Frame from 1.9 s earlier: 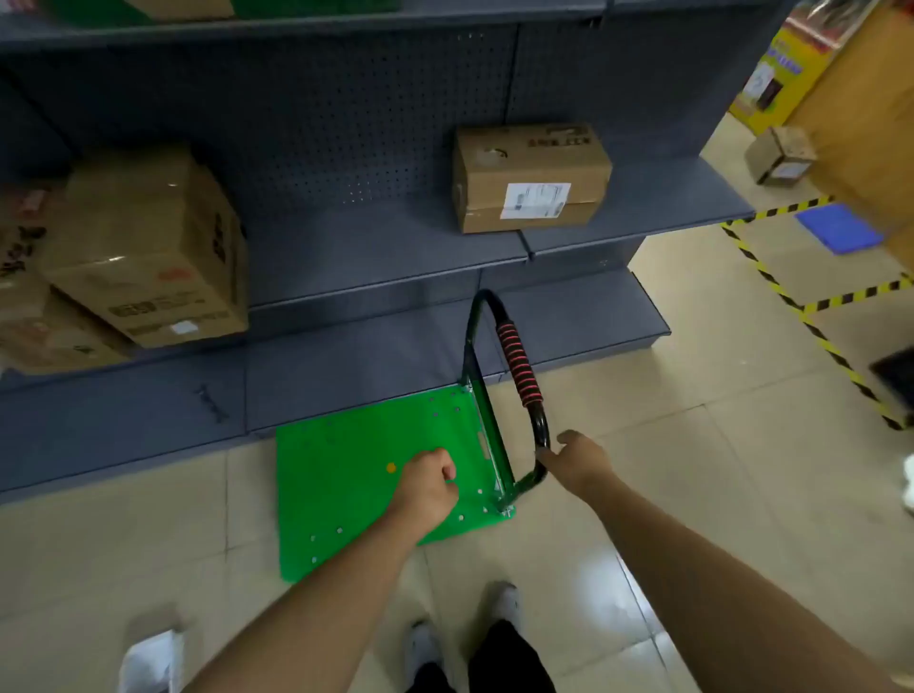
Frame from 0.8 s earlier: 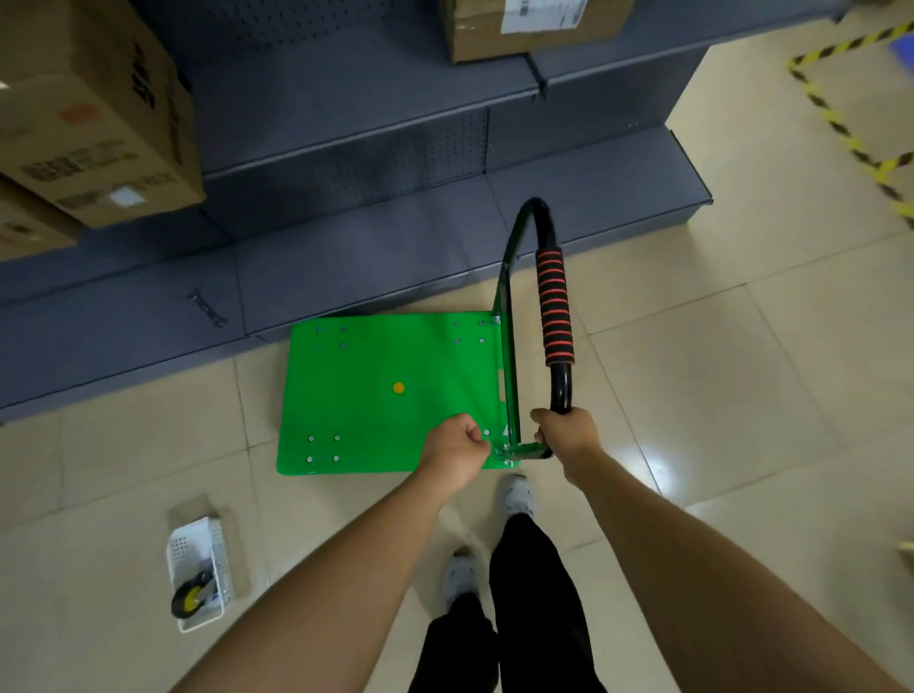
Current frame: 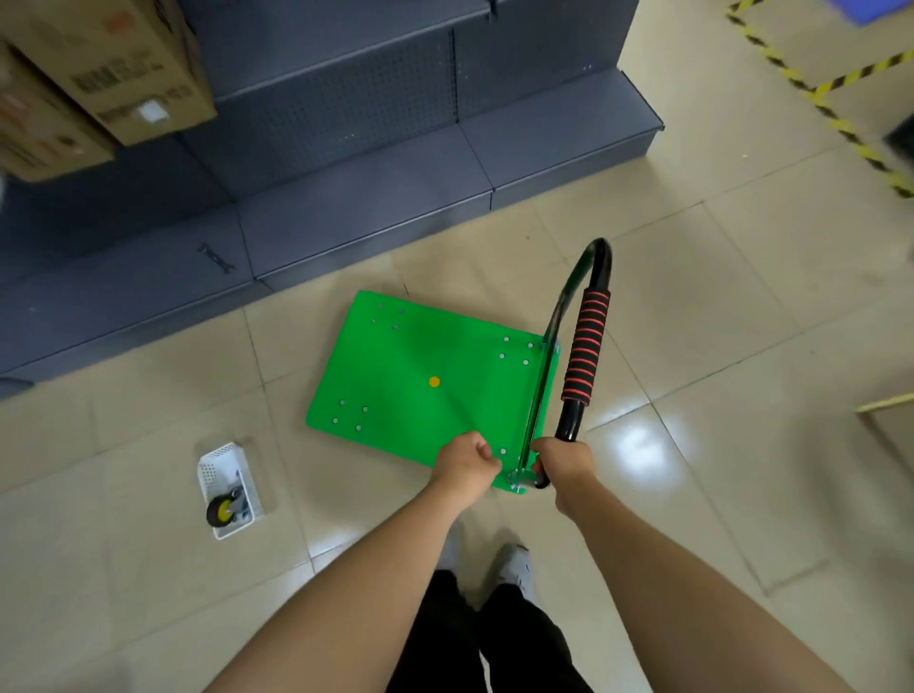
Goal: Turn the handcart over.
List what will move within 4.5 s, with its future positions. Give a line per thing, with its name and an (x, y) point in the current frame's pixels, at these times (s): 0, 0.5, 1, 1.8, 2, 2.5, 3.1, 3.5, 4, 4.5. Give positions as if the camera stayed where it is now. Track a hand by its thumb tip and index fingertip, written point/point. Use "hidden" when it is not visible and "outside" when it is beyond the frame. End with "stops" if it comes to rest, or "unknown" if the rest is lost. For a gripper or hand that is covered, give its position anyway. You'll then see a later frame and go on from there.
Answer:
green platform handcart: (434, 383) (429, 455) (423, 538) (398, 572) (384, 561) (389, 556) (393, 542) (396, 539) (402, 529) (436, 489)
left hand: (492, 463)/(486, 463) (493, 616)/(489, 600) outside (576, 595)/(564, 579) (531, 574)/(524, 557) (552, 542)/(547, 539) (462, 660)/(461, 600) (368, 668)/(405, 616) (378, 610)/(399, 582) (363, 536)/(386, 513)
right hand: (534, 452)/(543, 454) (540, 590)/(546, 594) (618, 658)/(625, 648) (555, 665)/(556, 617) (500, 620)/(513, 598) (510, 603)/(526, 600) (534, 523)/(548, 527) (542, 502)/(558, 504) (379, 606)/(400, 575) (432, 542)/(426, 518)

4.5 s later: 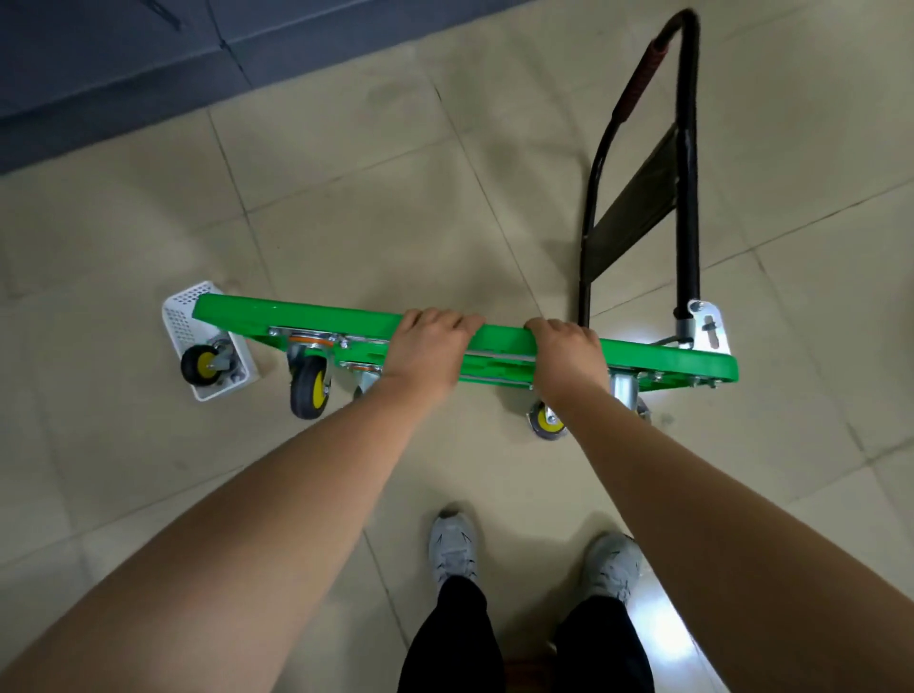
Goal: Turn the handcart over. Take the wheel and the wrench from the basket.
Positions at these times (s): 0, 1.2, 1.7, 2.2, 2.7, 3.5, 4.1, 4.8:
green platform handcart: (486, 347) (502, 406) (543, 241) stops
white plastic basket: (204, 340) (204, 340) (204, 340) (202, 348) (224, 402) (297, 521) stops
black and yellow caster wheel: (206, 364) (206, 364) (206, 364) (206, 364) (206, 364) (315, 529) (315, 514) (283, 491)
left hand: (443, 348)/(475, 318) (296, 391)/(306, 367) (177, 404)/(178, 401) (224, 413)/(220, 382) (236, 464)/(242, 440) (283, 544)/(292, 531) (298, 548)/(304, 510) (287, 502)/(274, 494)
right hand: (548, 359)/(532, 329) (381, 384)/(387, 383) (146, 427)/(137, 430) (237, 394)/(223, 383) (265, 445)/(253, 434) (297, 536)/(327, 502) (300, 518)/(317, 503) (313, 482)/(314, 488)

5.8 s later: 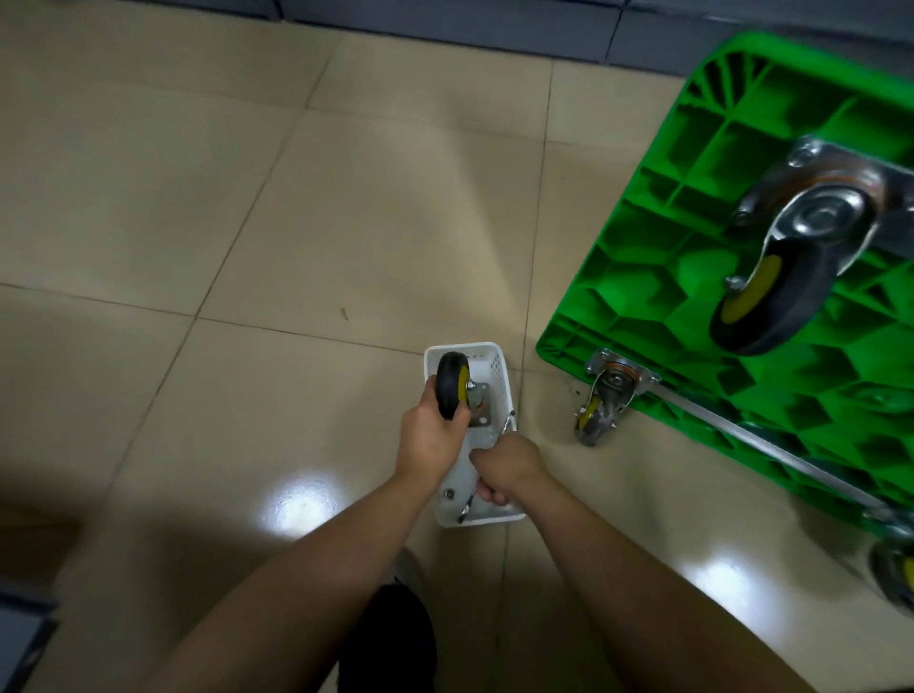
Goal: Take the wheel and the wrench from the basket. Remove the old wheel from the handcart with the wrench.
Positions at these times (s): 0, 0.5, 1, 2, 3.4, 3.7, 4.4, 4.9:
green platform handcart: (807, 350) (807, 350) (807, 350) outside outside outside outside outside
black and yellow caster wheel: (457, 387) (476, 418) (486, 437) stops
silver open-end wrench: (488, 467) (688, 657) hidden hidden hidden hidden hidden hidden
left hand: (463, 403)/(450, 384) (482, 426)/(471, 422) (693, 201)/(691, 205) outside/(901, 205) (759, 328)/(894, 276) (769, 306)/(896, 275) (743, 283)/(903, 273) (740, 282)/(893, 270)
right hand: (486, 461)/(485, 477) (545, 450)/(550, 467) (739, 385)/(775, 434) outside outside outside/(898, 422) outside outside

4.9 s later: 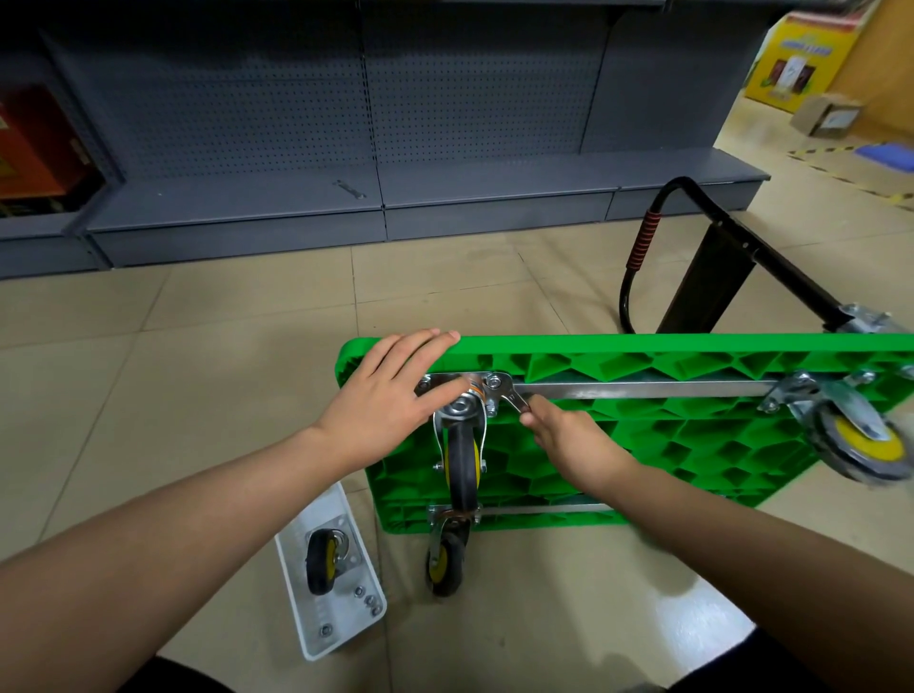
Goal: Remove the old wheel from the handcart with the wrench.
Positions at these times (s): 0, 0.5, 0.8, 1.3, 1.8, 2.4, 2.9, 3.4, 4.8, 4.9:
green platform handcart: (617, 424) (620, 425) (624, 417) (623, 414) (620, 417) (600, 454) (602, 441) (612, 424) stops
silver open-end wrench: (520, 406) (522, 401) (524, 399) (525, 396) (524, 403) (532, 390) (535, 386) (522, 406) (497, 411) (498, 411)
right hand: (527, 419)/(538, 429) (533, 414)/(545, 424) (535, 416)/(550, 421) (532, 408)/(548, 415) (534, 414)/(548, 427) (538, 390)/(556, 397) (539, 382)/(565, 378) (525, 418)/(537, 434) (491, 416)/(482, 446) (488, 416)/(486, 448)

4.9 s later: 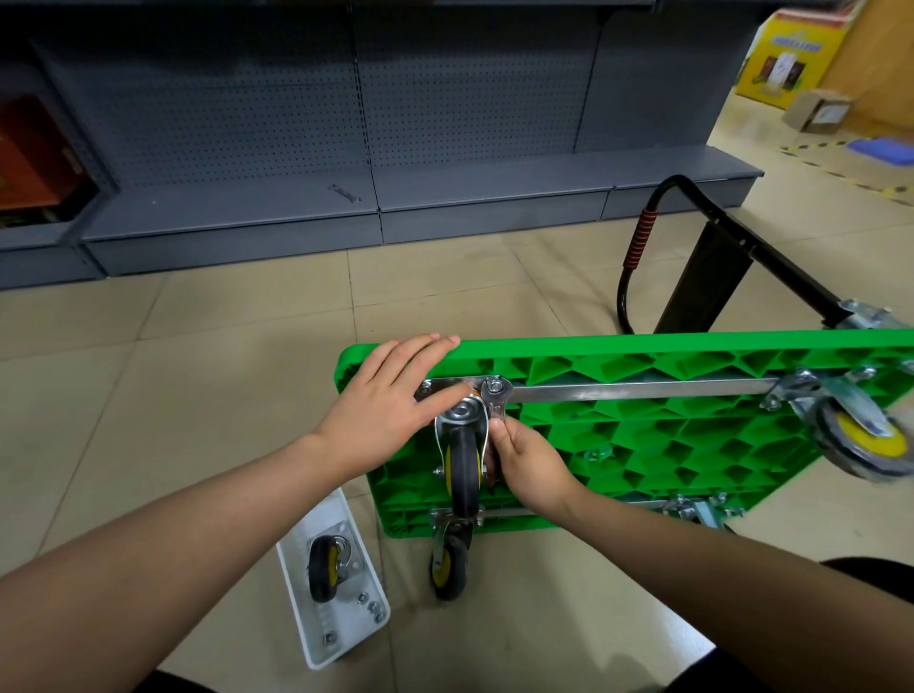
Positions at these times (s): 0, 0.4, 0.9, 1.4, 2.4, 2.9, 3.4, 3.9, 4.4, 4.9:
silver open-end wrench: (498, 414) (497, 417) (520, 412) (511, 414) (508, 410) (520, 398) (516, 415) (503, 418) (514, 414) (520, 413)
right hand: (489, 420)/(487, 452) (488, 425)/(483, 452) (520, 420)/(526, 443) (511, 427)/(515, 447) (506, 415)/(503, 446) (522, 403)/(535, 419) (513, 422)/(518, 454) (498, 421)/(496, 455) (512, 419)/(522, 453) (523, 420)/(542, 454)

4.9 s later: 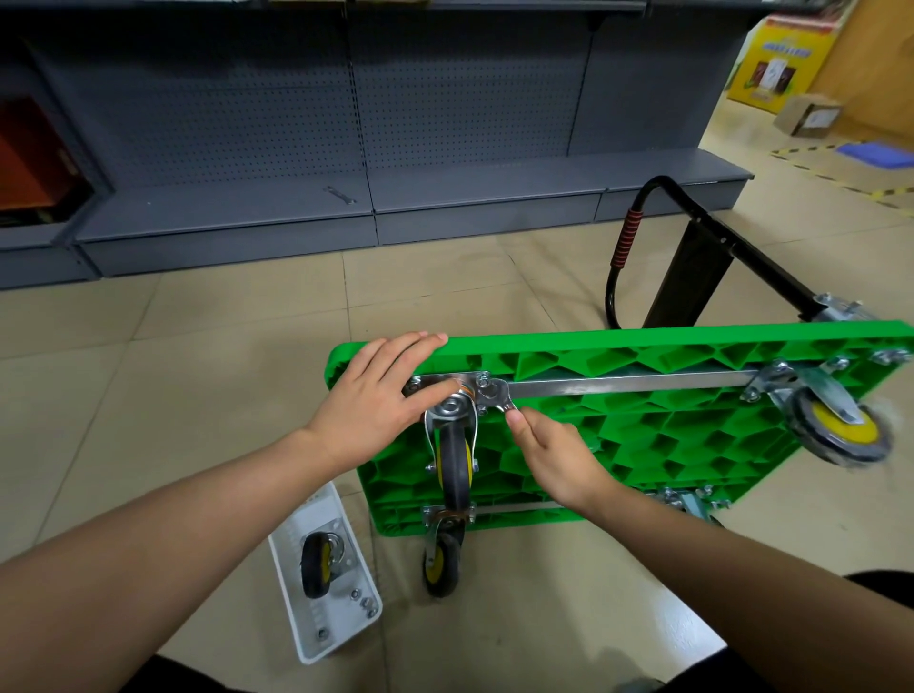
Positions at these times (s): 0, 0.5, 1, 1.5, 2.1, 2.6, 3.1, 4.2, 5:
silver open-end wrench: (507, 407) (494, 405) (487, 408) (502, 397) (506, 403) (500, 408) (499, 408) (498, 405) (510, 390)
right hand: (510, 414)/(529, 447) (491, 408)/(493, 441) (483, 411)/(476, 447) (503, 400)/(520, 423) (506, 412)/(517, 437) (500, 417)/(504, 439) (499, 414)/(497, 436) (501, 414)/(500, 437) (519, 389)/(537, 392)

